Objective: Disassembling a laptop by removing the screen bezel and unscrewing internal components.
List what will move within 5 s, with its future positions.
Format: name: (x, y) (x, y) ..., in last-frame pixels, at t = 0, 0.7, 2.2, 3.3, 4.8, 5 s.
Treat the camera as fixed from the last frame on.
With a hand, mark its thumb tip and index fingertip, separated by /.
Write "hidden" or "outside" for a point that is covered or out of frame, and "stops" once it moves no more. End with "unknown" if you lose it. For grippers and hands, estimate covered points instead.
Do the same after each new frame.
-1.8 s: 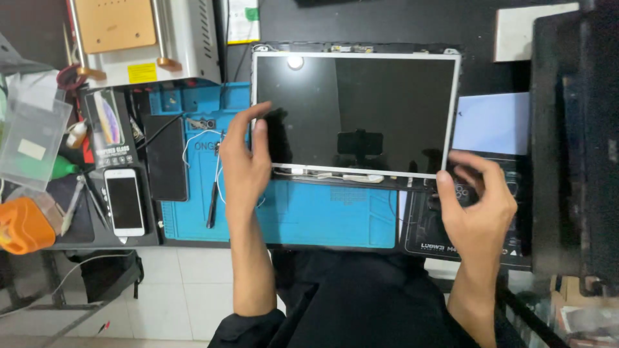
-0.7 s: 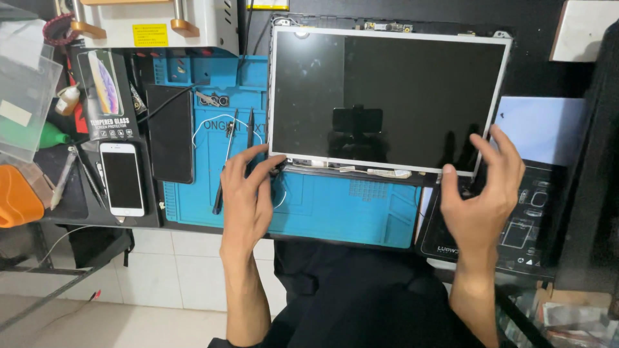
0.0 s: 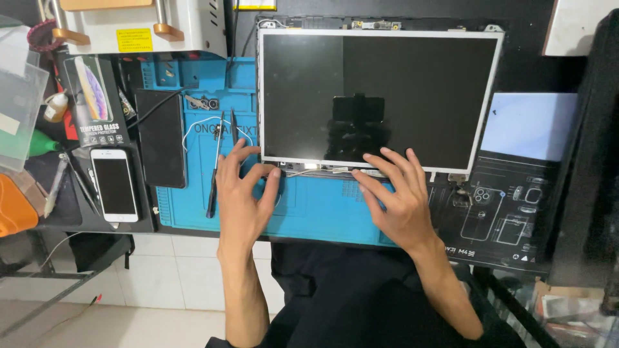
thin black wire: (407, 203) (407, 203) (407, 203) (404, 202) (367, 214) (375, 202)
left hand: (275, 173)/(273, 173) (269, 159)/(260, 136) (288, 163)/(270, 139) (316, 184)/(317, 167) (328, 216)/(321, 218) (316, 210)/(309, 213)
right hand: (366, 187)/(356, 171) (475, 176)/(513, 142) (448, 182)/(491, 147) (411, 216)/(410, 210) (402, 221)/(403, 216) (437, 209)/(445, 202)

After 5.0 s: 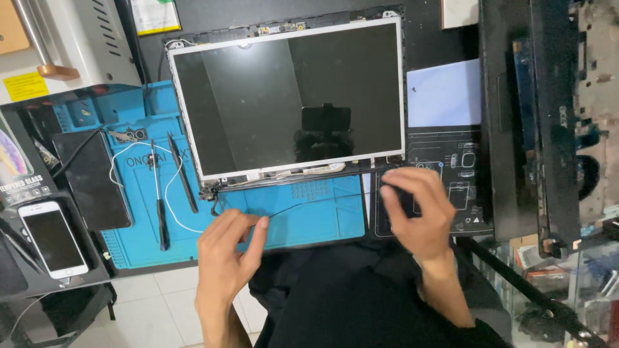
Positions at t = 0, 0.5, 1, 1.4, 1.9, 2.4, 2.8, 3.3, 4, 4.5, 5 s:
black-handled screwdriver: (160, 199) (160, 199) (160, 199) (160, 199) (160, 199) (160, 199) (160, 199) (157, 207) (127, 218) (25, 277) outside
thin white wire: (181, 164) (181, 164) (181, 164) (181, 164) (181, 164) (181, 164) (181, 164) (181, 164) (181, 164) (110, 261) (145, 282)
thin black wire: (319, 200) (325, 201) (325, 202) (327, 201) (303, 215) stops
left hand: (264, 221)/(257, 226) (268, 219)/(262, 219) (268, 218)/(262, 218) (266, 218)/(264, 215) (185, 180)/(172, 156) (192, 145)/(175, 124) (177, 153)/(168, 130) (150, 216)/(138, 213) (147, 222)/(154, 219) (64, 274)/(100, 270) (31, 331)/(42, 324)
right hand: (377, 194)/(381, 185) (408, 177)/(401, 192) (413, 179)/(396, 193) (415, 180)/(401, 195) (416, 118)/(438, 90) (403, 107)/(426, 69) (394, 100)/(414, 67) (390, 105)/(395, 87) (302, 151)/(297, 133) (282, 174)/(273, 158) (255, 197)/(245, 188)

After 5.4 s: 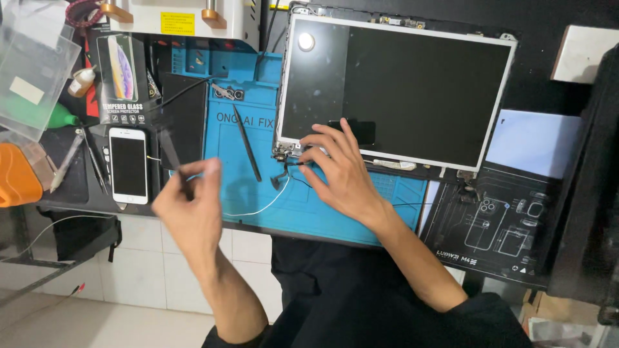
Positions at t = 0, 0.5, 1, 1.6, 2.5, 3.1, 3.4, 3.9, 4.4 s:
black-handled screwdriver: (177, 166) (225, 133) (194, 126) (201, 123) (200, 129) (199, 141) stops
black pry tool: (247, 143) (241, 128) (211, 113) (224, 114) (220, 116) (221, 121) (219, 122) (219, 121) (215, 119)
black display cable: (280, 177) (290, 182) (296, 189) (309, 194) (292, 185) stops
left hand: (212, 163)/(211, 168) (243, 145)/(233, 149) (212, 139)/(204, 140) (217, 131)/(211, 133) (218, 140)/(211, 144) (215, 151)/(205, 151) (219, 151)/(210, 150) (216, 148)/(208, 149) (213, 146)/(203, 148)
right hand: (304, 171)/(304, 163) (307, 181)/(303, 172) (313, 189)/(314, 184) (309, 204)/(307, 197) (308, 196)/(301, 182) stops

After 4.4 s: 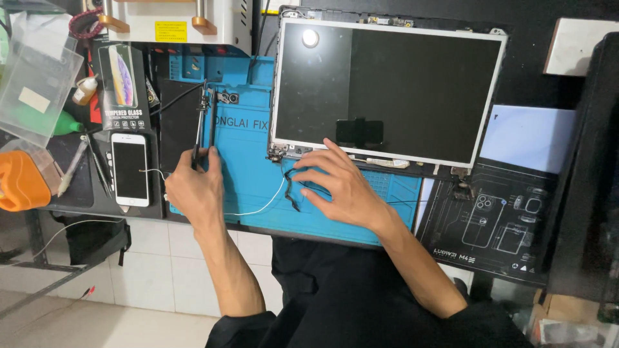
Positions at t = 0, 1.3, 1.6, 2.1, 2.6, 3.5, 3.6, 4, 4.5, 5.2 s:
black-handled screwdriver: (198, 142) (257, 151) (245, 167) (247, 173) (245, 163) (269, 155) (270, 155) (272, 154) (274, 155) (286, 151)
left hand: (213, 150)/(203, 153) (250, 161)/(245, 152) (238, 175)/(228, 166) (244, 183)/(233, 178) (246, 172)/(233, 171) (249, 170)/(247, 171) (246, 172)/(248, 170) (245, 174)/(251, 168) (245, 174)/(251, 170) (254, 177)/(261, 160)
right hand: (303, 194)/(296, 181) (352, 173)/(346, 153) (319, 185)/(313, 155) (300, 159)/(301, 143) stops

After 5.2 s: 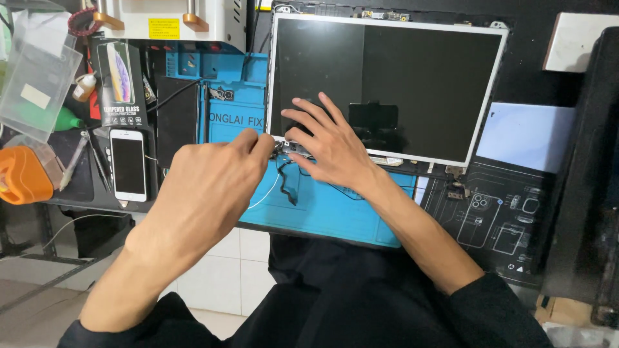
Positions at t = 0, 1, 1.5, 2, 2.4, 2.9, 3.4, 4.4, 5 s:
black-handled screwdriver: (275, 147) (267, 146) (266, 147) (266, 146) (243, 147) (231, 152) (229, 148) (216, 154) (224, 151)
left hand: (242, 172)/(248, 156) (237, 172)/(242, 155) (234, 176)/(243, 157) (230, 175)/(241, 157) (234, 160)/(218, 162) (210, 162)/(205, 154) (208, 158)/(202, 150) (201, 165)/(197, 155) (210, 164)/(207, 156)
right hand: (292, 159)/(293, 142) (290, 159)/(291, 144) (292, 159)/(291, 143) (292, 159)/(291, 143) (292, 158)/(291, 140) (295, 145)/(294, 133) (305, 128)/(301, 121) (289, 165)/(273, 144) (294, 165)/(278, 151)

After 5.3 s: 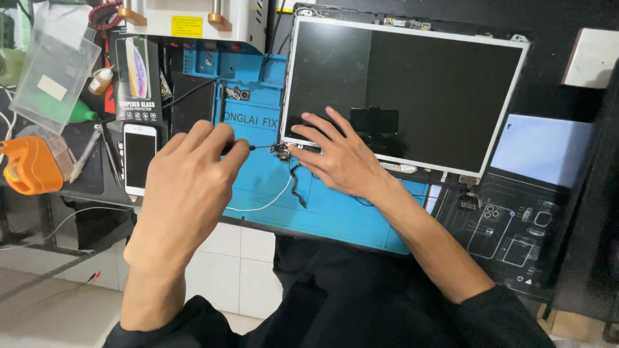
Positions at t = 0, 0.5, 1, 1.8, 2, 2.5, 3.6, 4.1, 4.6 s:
black-handled screwdriver: (253, 148) (274, 147) (276, 148) (270, 149) (272, 149) (266, 151) (258, 154) (296, 148) (342, 137)
left hand: (224, 168)/(237, 151) (246, 167)/(248, 158) (240, 175)/(255, 152) (242, 173)/(247, 158) (247, 171)/(246, 159) (241, 172)/(243, 158) (229, 166)/(231, 153) (274, 157)/(279, 142) (313, 145)/(314, 129)
right hand: (308, 167)/(293, 153) (308, 168)/(292, 152) (307, 166)/(292, 152) (306, 167)/(291, 153) (307, 167)/(291, 153) (307, 168)/(292, 154) (310, 155)/(311, 144) (342, 144)/(336, 127) (384, 142)/(380, 108)

